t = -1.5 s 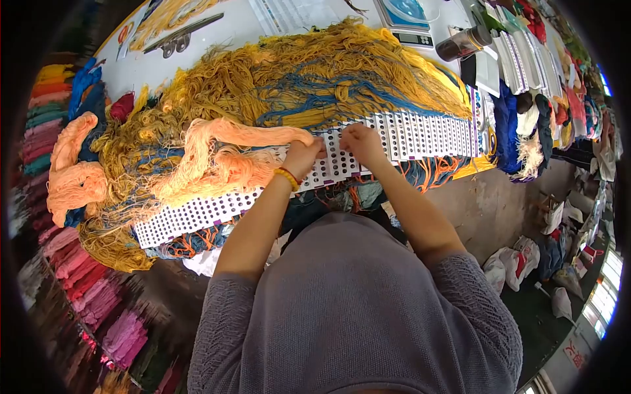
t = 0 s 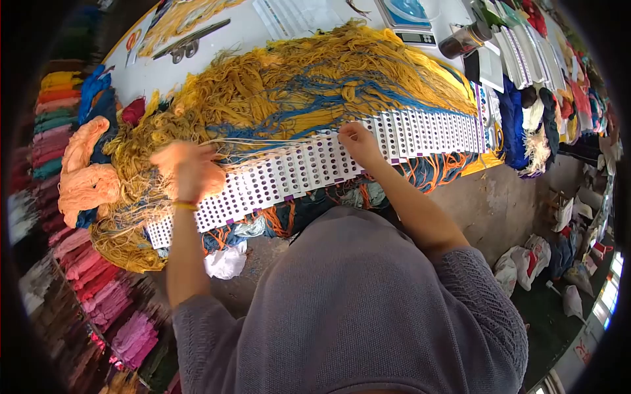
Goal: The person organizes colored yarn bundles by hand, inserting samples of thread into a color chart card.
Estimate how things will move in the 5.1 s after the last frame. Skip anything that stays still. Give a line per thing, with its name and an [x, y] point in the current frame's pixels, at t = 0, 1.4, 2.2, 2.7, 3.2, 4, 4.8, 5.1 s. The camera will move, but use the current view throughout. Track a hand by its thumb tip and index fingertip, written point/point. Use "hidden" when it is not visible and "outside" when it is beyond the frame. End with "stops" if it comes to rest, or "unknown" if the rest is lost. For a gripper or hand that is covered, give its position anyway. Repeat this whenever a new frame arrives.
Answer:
long loose peach yarn skein: [197, 175] [188, 179] [246, 145] [247, 144] [194, 170] [217, 154] [230, 141] [244, 144]
left hand: [199, 152]/[207, 147] [153, 173]/[155, 178] [349, 136]/[348, 139] [355, 140]/[357, 141] [150, 165]/[157, 163] [275, 147]/[294, 148] [347, 131]/[349, 134] [359, 131]/[362, 133]
right hand: [338, 137]/[341, 133] [522, 114]/[518, 114] [355, 135]/[357, 133] [360, 133]/[360, 136] [356, 135]/[360, 129] [316, 164]/[320, 159] [372, 124]/[372, 123] [366, 127]/[366, 126]

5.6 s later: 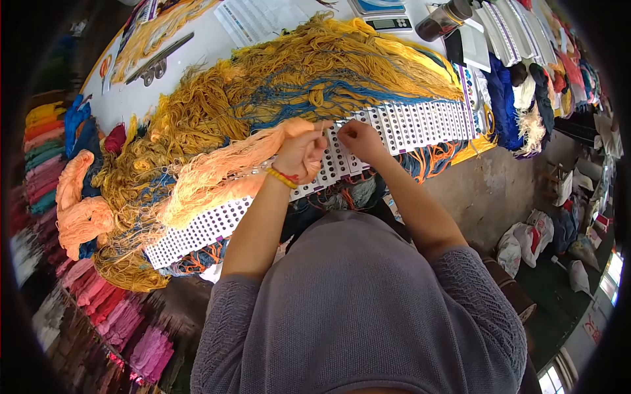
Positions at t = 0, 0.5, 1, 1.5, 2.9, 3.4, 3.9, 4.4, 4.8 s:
long loose peach yarn skein: [227, 169] [190, 185] [212, 191] [199, 185] [243, 159] [232, 169] [191, 181] [224, 176] [230, 170]
left hand: [320, 133]/[329, 128] [141, 184]/[148, 179] [277, 157]/[308, 153] [156, 192]/[162, 187] [353, 128]/[358, 122] [314, 131]/[316, 139] [243, 155]/[262, 151] [302, 152]/[325, 149] [315, 155]/[329, 148]
right hand: [344, 134]/[345, 132] [341, 136]/[342, 126] [299, 173]/[300, 175] [454, 102]/[452, 111] [356, 126]/[355, 128] [350, 130]/[350, 125] [325, 142]/[325, 140] [311, 168]/[312, 170] [318, 166]/[317, 167]

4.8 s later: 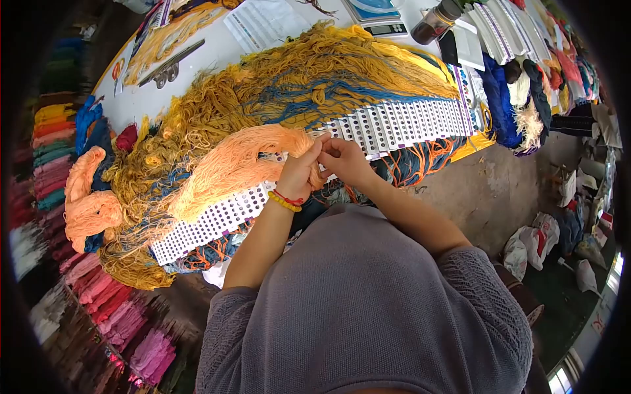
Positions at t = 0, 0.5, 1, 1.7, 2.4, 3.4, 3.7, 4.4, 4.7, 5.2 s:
long loose peach yarn skein: [239, 156] [211, 170] [257, 153] [268, 142] [210, 173] [223, 162] [203, 148] [272, 148] [272, 147] [257, 149]
left hand: [317, 142]/[330, 137] [168, 168]/[175, 166] [349, 129]/[351, 129] [346, 114]/[351, 112] [194, 153]/[193, 150] [177, 160]/[185, 158] [236, 132]/[242, 129] [362, 124]/[365, 127] [362, 125]/[363, 128] [214, 134]/[227, 126]
right hand: [320, 154]/[319, 156] [474, 88]/[474, 92] [365, 118]/[366, 119] [366, 121]/[367, 119] [356, 123]/[357, 117] [447, 89]/[441, 91] [460, 81]/[457, 80] [372, 127]/[371, 124] [371, 129]/[371, 127] [443, 92]/[442, 94]

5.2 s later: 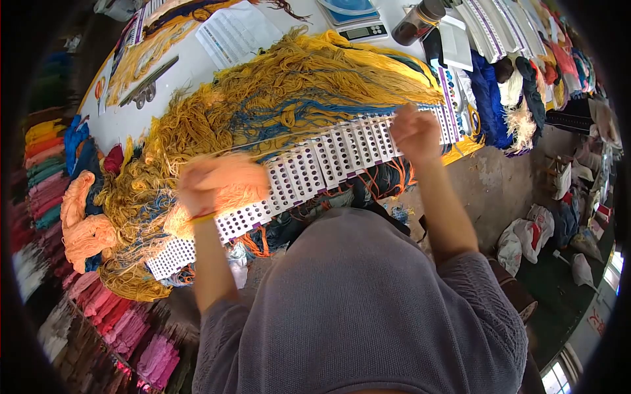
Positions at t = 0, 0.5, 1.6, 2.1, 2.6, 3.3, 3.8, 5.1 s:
long loose peach yarn skein: [229, 181] [176, 195] [242, 166] [216, 175] [201, 187] [201, 190] [195, 177] [231, 174]
left hand: [186, 171]/[198, 162] [217, 170]/[221, 166] [324, 129]/[331, 127] [175, 156]/[184, 153] [254, 160]/[286, 157] [217, 175]/[229, 169] [257, 156]/[263, 148] [274, 132]/[276, 130]
right hand: [418, 112]/[417, 114] [418, 105]/[416, 99] [347, 134]/[348, 133] [348, 133]/[350, 128] [281, 183]/[281, 180] [327, 161]/[324, 166] [432, 101]/[431, 97] [356, 133]/[357, 126]

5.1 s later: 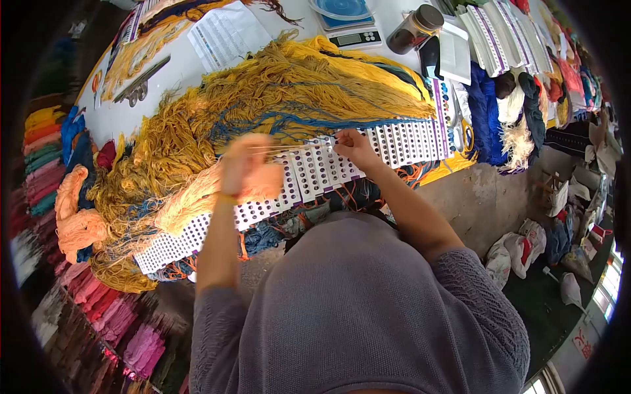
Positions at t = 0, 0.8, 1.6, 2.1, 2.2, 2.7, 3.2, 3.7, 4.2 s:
long loose peach yarn skein: [207, 187] [231, 187] [221, 186] [237, 168] [242, 171] [242, 171] [247, 171] [203, 192] [253, 173]
left hand: [249, 146]/[253, 143] [309, 149]/[330, 144] [204, 181]/[211, 174] [315, 146]/[322, 149] [328, 143]/[332, 146] [334, 142]/[337, 144] [343, 148]/[344, 153] [182, 170]/[183, 162] [320, 137]/[336, 134]
right hand: [335, 147]/[337, 140] [317, 164]/[315, 166] [412, 117]/[415, 126] [367, 131]/[366, 128] [351, 140]/[351, 138] [344, 142]/[346, 140] [349, 141]/[350, 143] [343, 142]/[345, 139] [330, 152]/[331, 157]

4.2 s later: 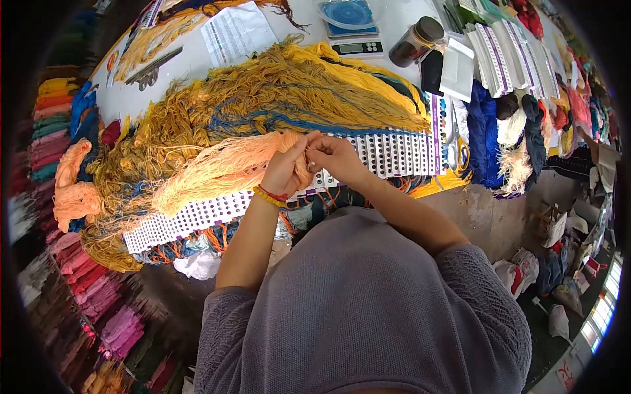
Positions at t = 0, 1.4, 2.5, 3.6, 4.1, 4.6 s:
long loose peach yarn skein: [235, 164] [246, 158] [192, 162] [207, 168] [166, 182] [228, 153]
left hand: [302, 137]/[320, 136] [331, 144]/[331, 144] [137, 146]/[146, 144] [271, 157]/[289, 155] [121, 188]/[126, 189] [323, 142]/[331, 148]
right hand: [311, 153]/[312, 158] [342, 143]/[344, 142] [342, 144]/[344, 140] [281, 169]/[281, 172] [482, 128]/[479, 132] [354, 141]/[355, 141]

